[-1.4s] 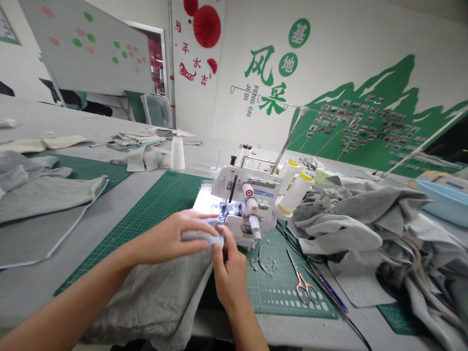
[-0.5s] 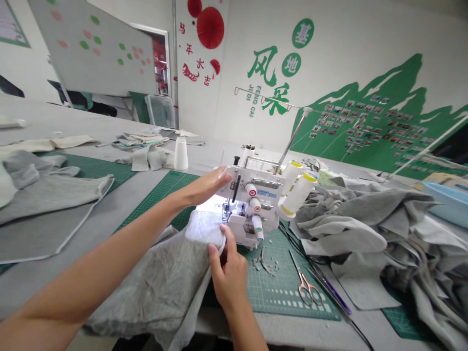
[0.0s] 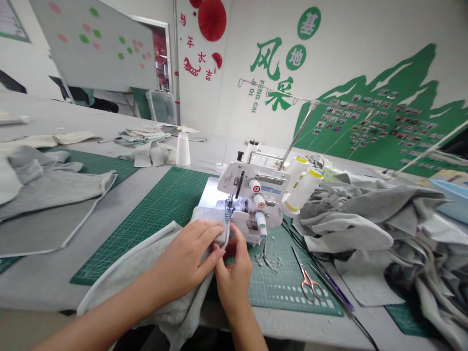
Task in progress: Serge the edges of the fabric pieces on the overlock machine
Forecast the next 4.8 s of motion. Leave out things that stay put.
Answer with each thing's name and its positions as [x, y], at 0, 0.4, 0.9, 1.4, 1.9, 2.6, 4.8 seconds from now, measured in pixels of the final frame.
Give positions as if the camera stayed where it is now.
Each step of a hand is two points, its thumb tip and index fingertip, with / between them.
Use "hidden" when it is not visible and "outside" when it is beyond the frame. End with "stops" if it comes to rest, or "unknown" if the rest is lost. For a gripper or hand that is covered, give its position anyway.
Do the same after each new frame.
grey fabric piece with white edging: [162, 273] [168, 277] [172, 277] [172, 278] [171, 277] [170, 273] [172, 267]
left hand: [220, 251]/[229, 236] [223, 261]/[231, 234] [221, 262]/[232, 235] [218, 257]/[231, 236] [217, 254]/[230, 231] [228, 280]/[234, 245] [219, 254]/[232, 233]
right hand: [219, 247]/[228, 227] [226, 262]/[229, 252] [214, 277]/[206, 279] [214, 271]/[212, 273] [210, 277]/[204, 284] [204, 275]/[202, 275] [207, 302]/[202, 315]

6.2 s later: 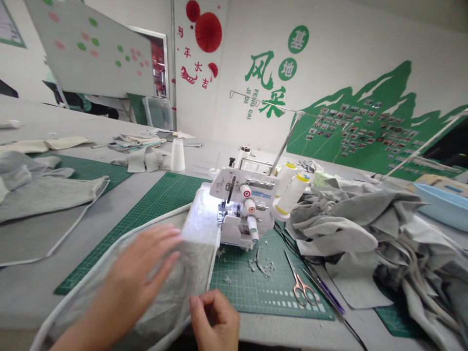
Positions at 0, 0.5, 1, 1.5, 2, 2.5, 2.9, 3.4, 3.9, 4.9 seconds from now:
grey fabric piece with white edging: [150, 276] [152, 275] [152, 273] [154, 270] [158, 268] [159, 267] [161, 266] [163, 263] [164, 261] [167, 259]
left hand: [173, 255]/[180, 237] [214, 271]/[219, 241] [218, 267]/[223, 239] [223, 261]/[223, 230] [219, 278]/[224, 241] [219, 272]/[223, 241] [218, 261]/[223, 233] [214, 282]/[222, 245] [216, 269]/[222, 240] [213, 274]/[223, 242]
right hand: [194, 295]/[193, 316] [204, 296]/[198, 293] [200, 301]/[196, 306] [199, 304]/[197, 312] [203, 281]/[195, 281] [208, 285]/[194, 289] [200, 286]/[195, 293] [198, 283]/[194, 295] [203, 282]/[195, 295] [207, 276]/[198, 291]

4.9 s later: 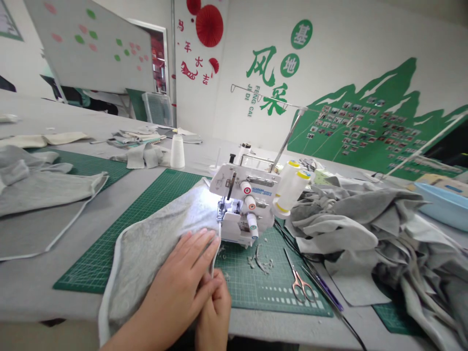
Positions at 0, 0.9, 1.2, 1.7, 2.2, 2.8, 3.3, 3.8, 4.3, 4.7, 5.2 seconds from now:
grey fabric piece with white edging: [166, 255] [170, 248] [170, 247] [170, 245] [171, 241] [171, 238] [171, 236] [171, 234] [171, 235] [171, 234] [175, 238]
left hand: [212, 271]/[223, 239] [215, 259]/[222, 232] [213, 276]/[223, 243] [213, 272]/[222, 238] [210, 269]/[221, 242] [204, 257]/[217, 238] [204, 249]/[217, 231] [205, 248]/[217, 227] [207, 244]/[218, 221] [210, 243]/[218, 215] [204, 196]/[208, 188]
right hand: [206, 273]/[197, 287] [213, 261]/[200, 286] [209, 258]/[200, 280] [210, 254]/[200, 276] [211, 245]/[203, 270] [218, 249]/[213, 231] [216, 250]/[216, 231] [216, 255]/[222, 233] [217, 255]/[221, 236] [217, 256]/[220, 237] [190, 271]/[191, 246]

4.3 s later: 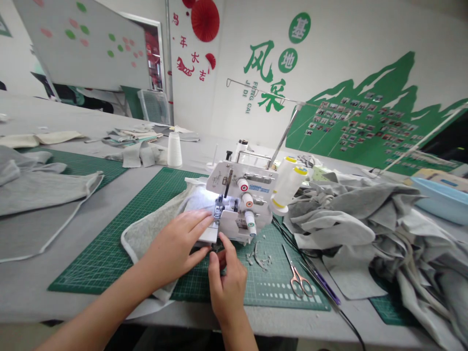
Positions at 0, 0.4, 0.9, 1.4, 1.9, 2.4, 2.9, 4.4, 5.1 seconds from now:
grey fabric piece with white edging: [167, 234] [167, 233] [171, 238] [178, 230] [177, 230] [176, 231] [172, 259] [172, 270] [169, 269]
left hand: [204, 243]/[215, 219] [207, 241]/[215, 213] [199, 194]/[205, 186] [232, 158]/[237, 172] [230, 157]/[235, 171] [218, 164]/[216, 167] [208, 227]/[217, 222] [218, 167]/[224, 164] [199, 247]/[212, 231]
right hand: [214, 253]/[218, 234] [214, 254]/[217, 235] [187, 270]/[187, 245] [157, 280]/[169, 237] [160, 279]/[172, 238] [165, 279]/[173, 241] [194, 282]/[189, 269] [203, 251]/[208, 228] [197, 274]/[187, 283]

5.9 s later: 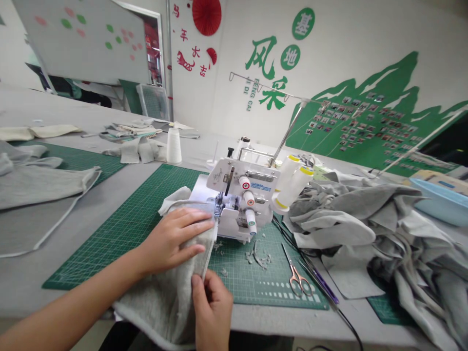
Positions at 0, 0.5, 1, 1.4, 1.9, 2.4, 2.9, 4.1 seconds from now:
grey fabric piece with white edging: [168, 271] [169, 264] [168, 259] [168, 255] [170, 250] [173, 242] [178, 236] [182, 220]
left hand: [203, 247]/[215, 225] [203, 271]/[214, 239] [208, 261]/[214, 228] [206, 284]/[216, 244] [203, 269]/[211, 234] [209, 258]/[211, 224] [213, 248]/[213, 216] [204, 283]/[213, 245]
right hand: [197, 275]/[188, 291] [198, 275]/[191, 294] [199, 275]/[202, 300] [196, 277]/[194, 299] [195, 281]/[191, 299] [193, 275]/[186, 294] [199, 272]/[184, 284] [198, 250]/[191, 262]

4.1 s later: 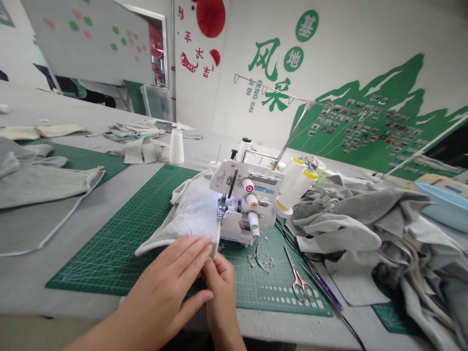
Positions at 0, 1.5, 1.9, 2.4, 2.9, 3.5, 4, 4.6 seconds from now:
grey fabric piece with white edging: [186, 222] [187, 213] [186, 210] [189, 203] [181, 207] [186, 209] [187, 210] [181, 217]
left hand: [207, 287]/[216, 248] [203, 241]/[214, 225] [208, 244]/[215, 218] [201, 235]/[216, 209] [232, 149]/[235, 170] [237, 155]/[239, 169] [225, 157]/[225, 165] [208, 217]/[219, 220]
right hand: [201, 254]/[194, 266] [217, 254]/[215, 234] [219, 258]/[217, 238] [201, 268]/[194, 256] [146, 262]/[169, 215] [149, 268]/[173, 221] [150, 269]/[174, 220] [161, 288]/[171, 245]

